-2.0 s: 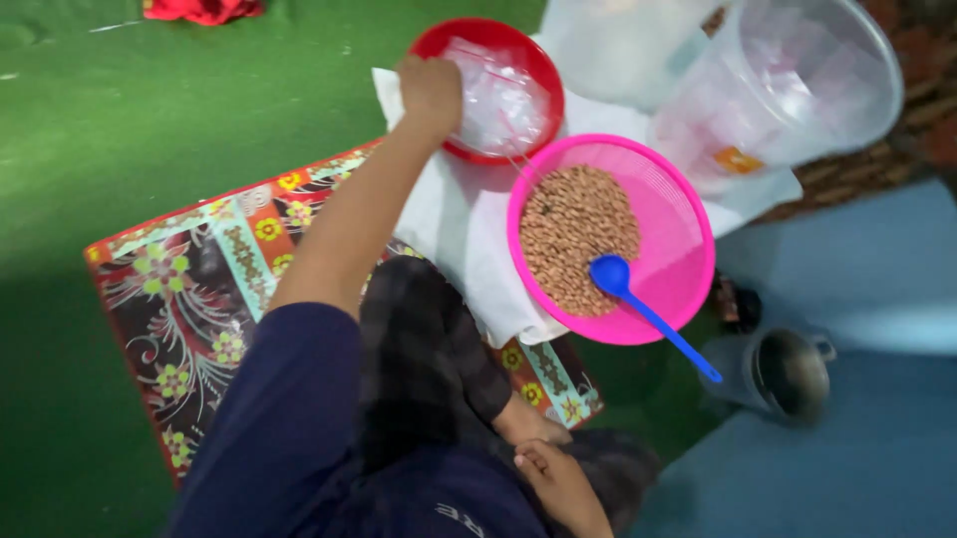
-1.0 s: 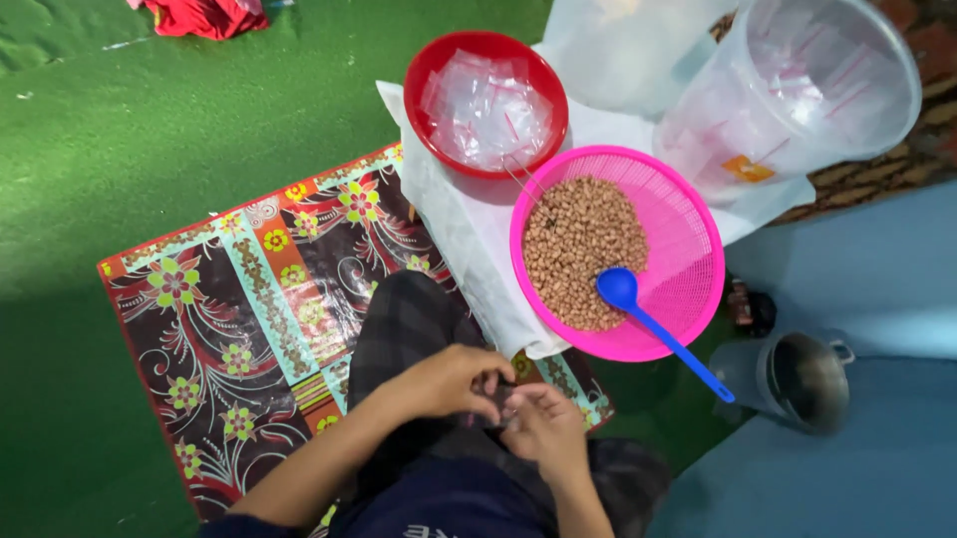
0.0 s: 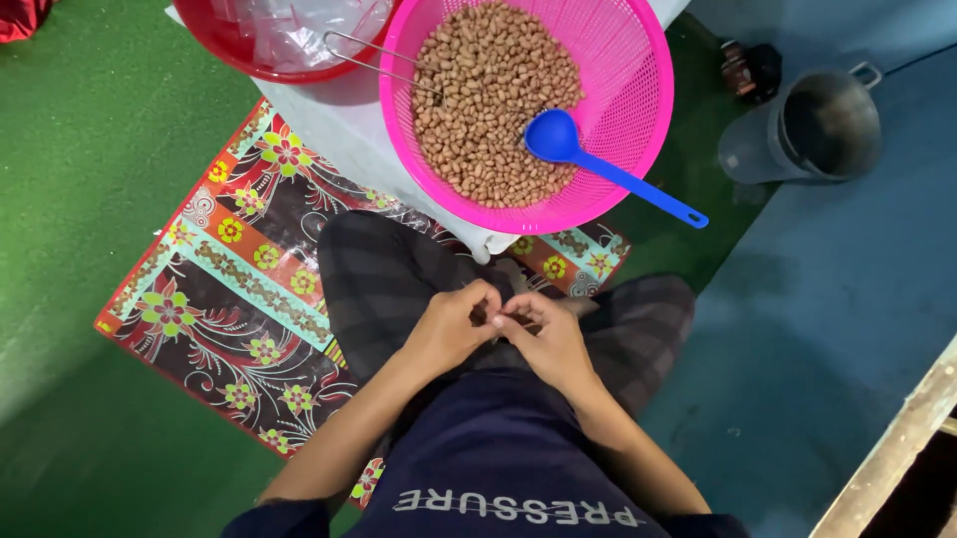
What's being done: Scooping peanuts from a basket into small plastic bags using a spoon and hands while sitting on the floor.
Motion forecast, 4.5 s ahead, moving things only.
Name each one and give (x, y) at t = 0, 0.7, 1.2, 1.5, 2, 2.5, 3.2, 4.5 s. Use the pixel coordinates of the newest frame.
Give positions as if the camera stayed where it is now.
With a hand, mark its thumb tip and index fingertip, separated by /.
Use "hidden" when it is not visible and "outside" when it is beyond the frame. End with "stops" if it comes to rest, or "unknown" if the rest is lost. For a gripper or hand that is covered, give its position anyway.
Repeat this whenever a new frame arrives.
blue plastic spoon: (609, 170) (609, 170) (609, 170) (609, 170) (609, 170) (609, 170) (582, 176) (580, 160)
small clear zip bag: (501, 317) (506, 309) (508, 313) (505, 292) (514, 275) (516, 293) (448, 141) (491, 154)
left hand: (502, 328)/(495, 310) (507, 319)/(492, 296) (501, 330)/(499, 317) (506, 301)/(508, 293) (513, 293)/(509, 294) (509, 308)/(509, 300) (432, 162)/(430, 153) (494, 168)/(473, 140)
right hand: (495, 321)/(504, 314) (512, 306)/(511, 302) (521, 309)/(516, 300) (511, 308)/(517, 287) (510, 294)/(524, 282) (607, 233)/(649, 204) (603, 199)/(592, 177) (629, 243)/(621, 211)

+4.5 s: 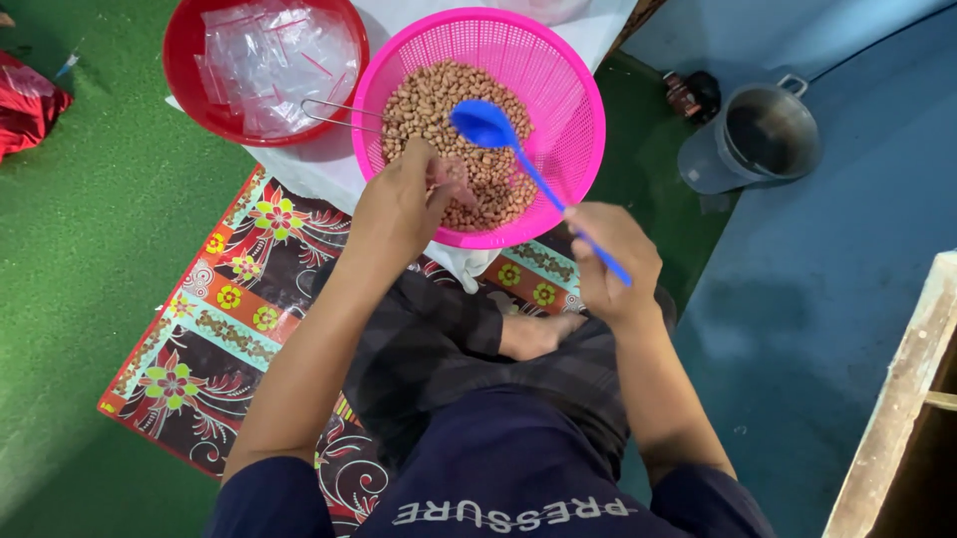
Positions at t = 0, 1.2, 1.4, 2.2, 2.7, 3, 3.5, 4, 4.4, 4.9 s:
blue plastic spoon: (534, 178) (493, 173) stops
small clear zip bag: (452, 182) (507, 307) (502, 307) hidden hidden hidden hidden hidden hidden hidden
left hand: (457, 195)/(433, 172) (507, 307)/(508, 304) (496, 308)/(499, 307) (390, 308)/(373, 288) (390, 306)/(376, 287) (281, 223)/(274, 222) (250, 120)/(241, 93) (257, 106)/(247, 94) (250, 108)/(242, 94) (385, 286)/(379, 282)
right hand: (576, 237)/(566, 211) (512, 301)/(509, 303) (512, 306)/(508, 307) outside (536, 297)/(515, 268) (603, 319)/(600, 323) (577, 322)/(576, 316) (578, 319)/(576, 311) (574, 324)/(571, 317) (514, 356)/(506, 335)

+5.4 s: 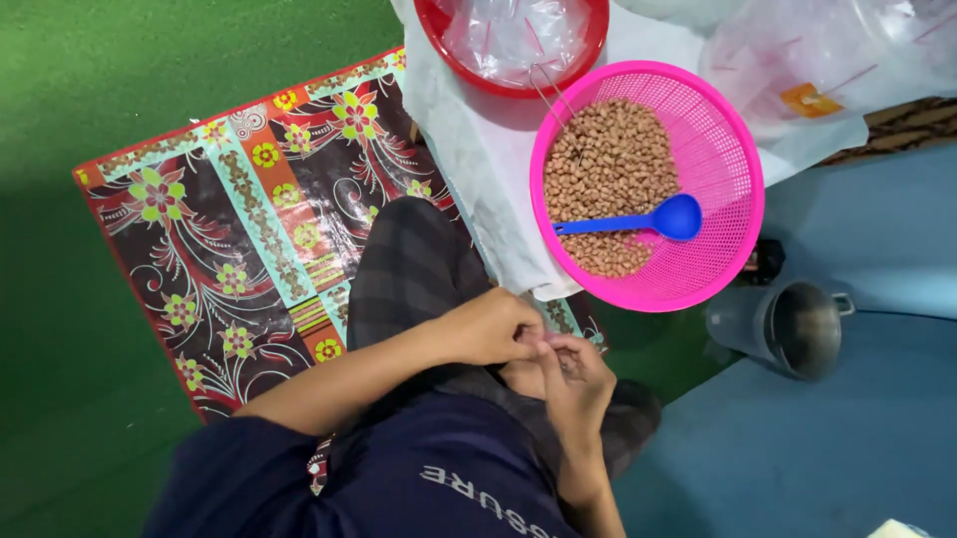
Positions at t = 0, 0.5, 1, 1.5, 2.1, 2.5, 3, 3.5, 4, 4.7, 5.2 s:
blue plastic spoon: (630, 223) (630, 223) (630, 223) (621, 214) (677, 216) (612, 236) (584, 186) (691, 231) (698, 263) (725, 265) (691, 268)
small clear zip bag: (540, 342) (546, 331) (546, 340) (547, 334) (505, 274) (547, 233) (508, 238) (510, 229) (551, 224) (591, 224) (598, 220)
left hand: (534, 357)/(523, 348) (533, 333)/(541, 326) (528, 365)/(526, 357) (530, 356)/(540, 344) (497, 293)/(510, 281) (526, 261)/(534, 250) (509, 260)/(513, 246) (505, 253)/(508, 239) (541, 247)/(543, 235) (589, 234)/(591, 224) (592, 226)/(591, 199)
right hand: (533, 342)/(544, 341) (548, 346)/(552, 349) (548, 363)/(559, 362) (583, 234)/(583, 207) (670, 214)/(681, 218) (649, 283)/(627, 237) (584, 214)/(591, 181) (695, 238)/(692, 229) (717, 277)/(701, 263) (753, 283)/(741, 265) (718, 300)/(708, 278)

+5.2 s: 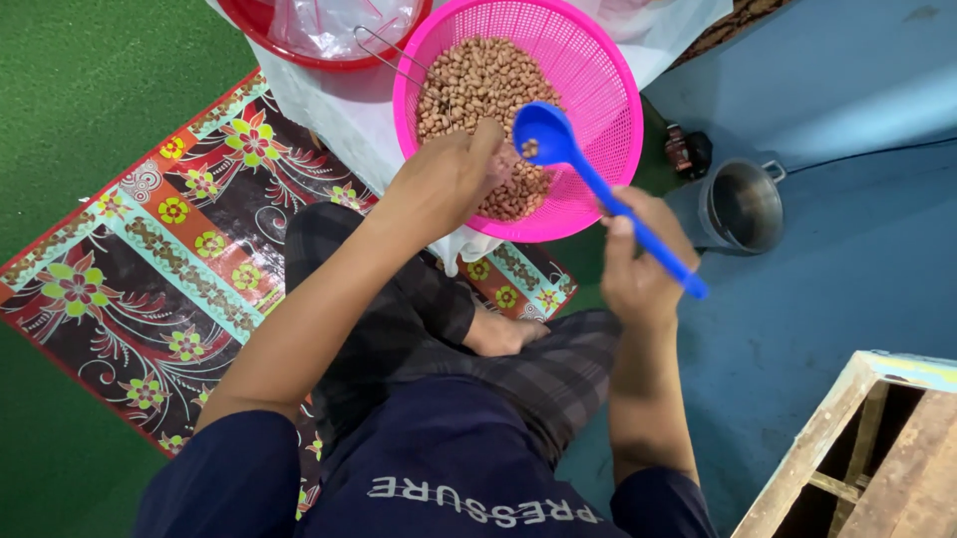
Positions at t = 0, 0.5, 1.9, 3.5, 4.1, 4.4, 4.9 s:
blue plastic spoon: (601, 191) (587, 178) (510, 154) stops
small clear zip bag: (501, 167) (510, 155) (518, 292) (690, 230) hidden hidden hidden
left hand: (499, 176)/(487, 148) (500, 169)/(493, 138) (513, 294)/(515, 283) (435, 259)/(433, 250) (387, 257)/(379, 245) (388, 256)/(379, 246) (392, 247)/(382, 241)
right hand: (620, 213)/(609, 195) (596, 223)/(592, 193) (527, 286)/(521, 291) (723, 243)/(722, 247) unknown

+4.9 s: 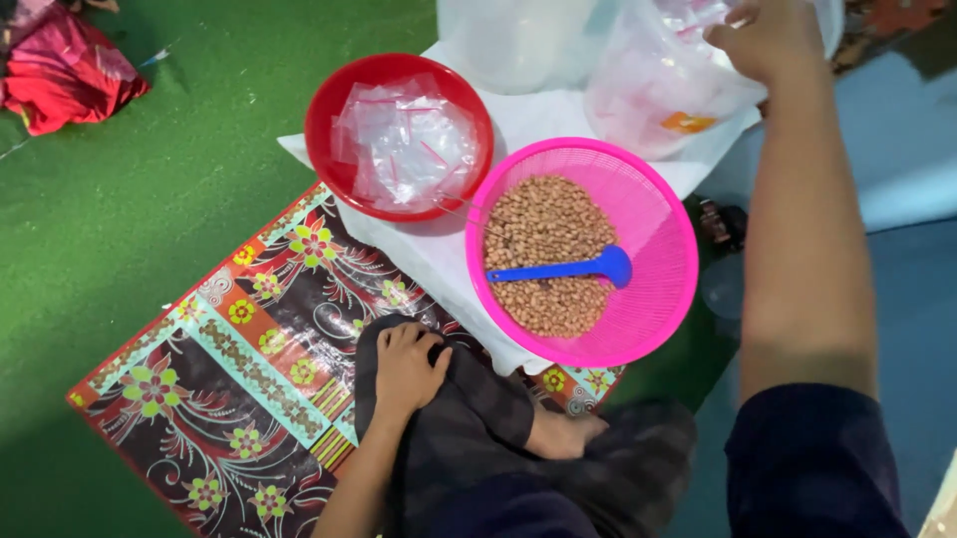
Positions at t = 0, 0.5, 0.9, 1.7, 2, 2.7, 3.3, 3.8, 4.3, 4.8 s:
blue plastic spoon: (564, 269) (564, 269) (564, 269) (564, 269) (564, 269) (564, 269) (564, 269) (564, 269) (562, 272) (588, 279)
small clear zip bag: hidden hidden (438, 152) (584, 365) (607, 388) (542, 433) (543, 415) (549, 450) (533, 433) (525, 427)
left hand: (449, 350)/(439, 343) (453, 346)/(442, 343) (452, 348)/(440, 342) (517, 430)/(511, 404) (573, 421)/(572, 412) (541, 444)/(536, 444) (536, 431)/(543, 431) (543, 461)/(530, 455) (531, 446)/(526, 434) (521, 435)/(514, 428)
right hand: (718, 35)/(736, 30) (466, 158)/(448, 127) (457, 158)/(453, 162) (570, 373)/(578, 368) (586, 399)/(597, 388) (544, 427)/(544, 422) (552, 428)/(554, 421) (558, 394)/(554, 376) (529, 291)/(527, 272) (562, 298)/(550, 281)

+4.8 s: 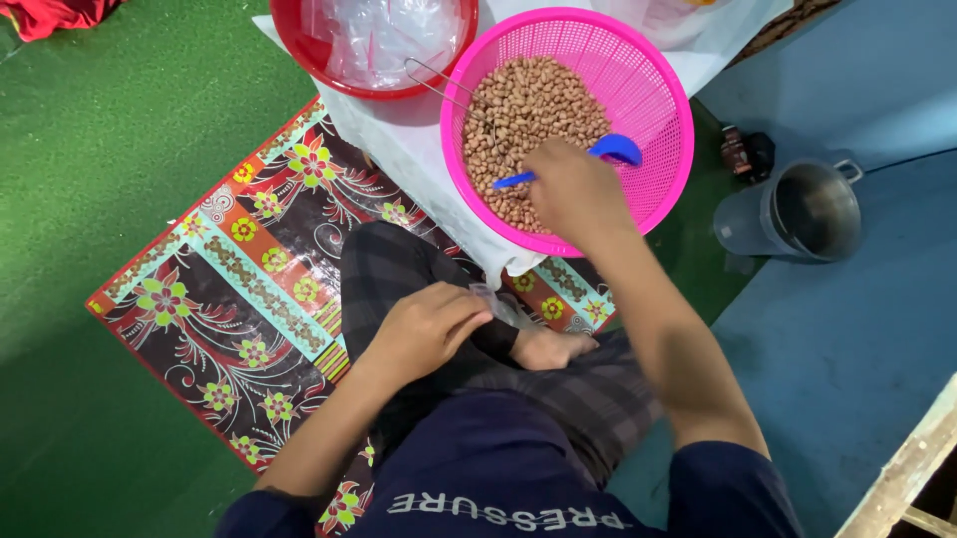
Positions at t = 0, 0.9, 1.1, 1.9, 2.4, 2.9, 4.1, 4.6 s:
blue plastic spoon: (573, 164) (645, 200) (652, 197) (656, 195) (594, 207) (637, 186) (552, 184) (552, 184)
small clear zip bag: (495, 306) (498, 181) (513, 176) (517, 179) (523, 180) (521, 188) (549, 295) (616, 273)
left hand: (490, 313)/(484, 308) (489, 195)/(481, 188) (510, 190)/(498, 182) (515, 191)/(507, 183) (513, 188)/(502, 169) (514, 185)/(508, 168) (547, 299)/(545, 297) (498, 286)/(497, 265)
right hand: (544, 186)/(532, 169) (689, 202)/(664, 200) (694, 201)/(671, 198) (705, 201)/(679, 198) (616, 252)/(611, 231) (694, 206)/(672, 192) (557, 292)/(553, 293) (643, 260)/(642, 262)

